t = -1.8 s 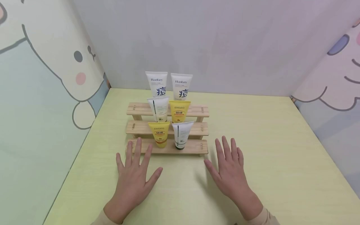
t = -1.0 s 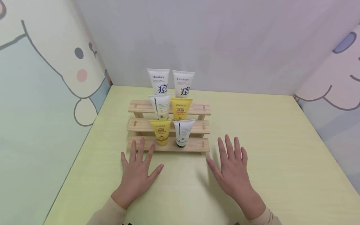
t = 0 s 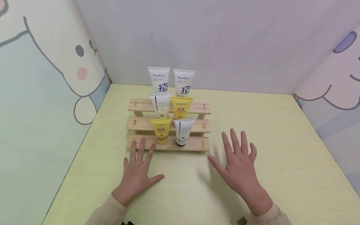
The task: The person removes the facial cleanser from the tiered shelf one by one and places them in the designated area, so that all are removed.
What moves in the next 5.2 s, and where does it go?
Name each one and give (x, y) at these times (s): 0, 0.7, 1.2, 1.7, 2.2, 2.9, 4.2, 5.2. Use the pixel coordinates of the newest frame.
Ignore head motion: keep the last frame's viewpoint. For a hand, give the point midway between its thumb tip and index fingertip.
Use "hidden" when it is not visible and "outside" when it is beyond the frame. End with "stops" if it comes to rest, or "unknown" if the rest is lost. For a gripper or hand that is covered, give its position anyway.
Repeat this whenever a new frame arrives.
white and blue cleanser tube: (183, 85) (183, 85) (183, 85) (183, 85) (189, 84) (232, 120) (224, 127) (224, 127)
right hand: (218, 147) (217, 95) (192, 75) (186, 76) (195, 74) (236, 102) (248, 88) (210, 78)

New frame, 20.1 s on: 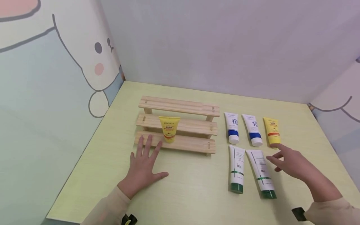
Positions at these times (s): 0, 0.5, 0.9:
right hand: (271, 153) (285, 128) unknown

